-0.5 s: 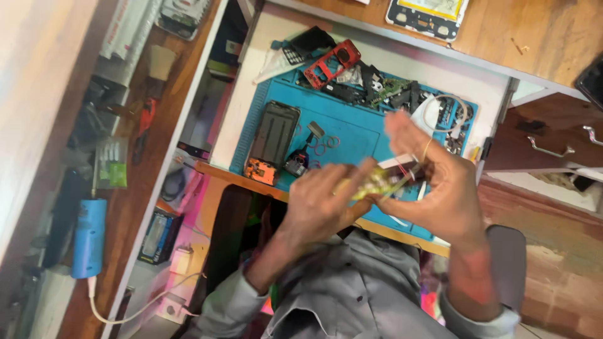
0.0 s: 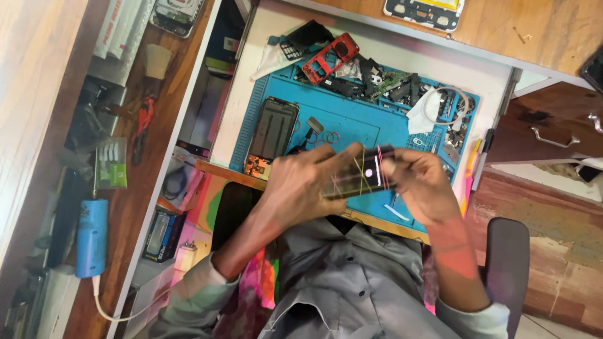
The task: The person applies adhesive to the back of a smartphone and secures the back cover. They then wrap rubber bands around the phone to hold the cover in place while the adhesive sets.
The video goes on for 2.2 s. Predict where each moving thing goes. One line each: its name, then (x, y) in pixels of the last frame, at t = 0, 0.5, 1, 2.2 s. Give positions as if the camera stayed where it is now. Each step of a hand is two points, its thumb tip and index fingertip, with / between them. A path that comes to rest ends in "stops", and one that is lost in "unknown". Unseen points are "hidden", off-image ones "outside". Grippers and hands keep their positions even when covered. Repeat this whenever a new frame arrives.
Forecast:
smartphone wrapped in rubber bands: (356, 175) (352, 164) (360, 164) (391, 176)
left hand: (340, 206)/(355, 145) (350, 200)/(339, 142) (355, 200)/(342, 138) (319, 153)/(318, 140)
right hand: (392, 166)/(381, 153) (371, 189)/(387, 130) (371, 191)/(399, 122) (392, 212)/(382, 145)

